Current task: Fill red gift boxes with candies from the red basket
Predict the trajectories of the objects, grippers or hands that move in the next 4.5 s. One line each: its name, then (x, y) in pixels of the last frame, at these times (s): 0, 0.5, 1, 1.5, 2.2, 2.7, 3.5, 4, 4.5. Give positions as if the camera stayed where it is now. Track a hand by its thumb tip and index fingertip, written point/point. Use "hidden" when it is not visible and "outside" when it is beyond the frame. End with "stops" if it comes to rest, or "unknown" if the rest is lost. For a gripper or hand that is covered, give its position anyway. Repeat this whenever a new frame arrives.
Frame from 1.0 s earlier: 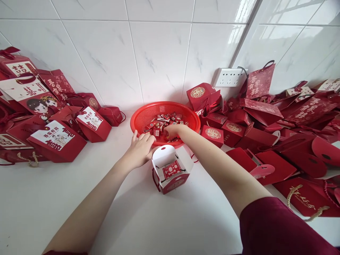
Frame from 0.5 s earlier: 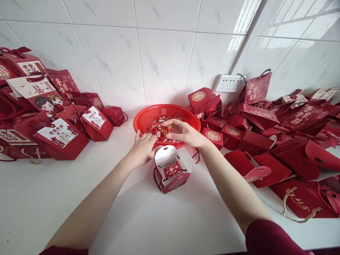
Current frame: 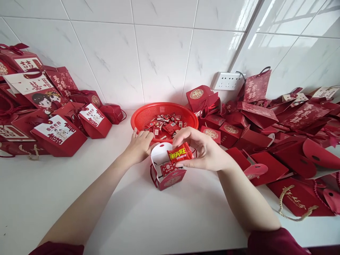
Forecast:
red wrapped candy with yellow lettering: (180, 154) (184, 152) (182, 147) (174, 143) (173, 147) (172, 146) (172, 145) (164, 146) (166, 150)
left hand: (158, 143)/(153, 141) (157, 143)/(155, 139) (158, 137)/(162, 142) (163, 145)/(164, 153) (164, 147)/(163, 156) (163, 146)/(161, 155) (167, 153)/(168, 141) (162, 151)/(163, 144) (164, 153)/(164, 148)
right hand: (178, 170)/(176, 148) (182, 165)/(176, 139) (177, 161)/(177, 145) (170, 154)/(169, 140) (171, 156)/(170, 146) (171, 152)/(168, 144) (174, 157)/(175, 142) (171, 154)/(167, 140) (172, 156)/(171, 147)

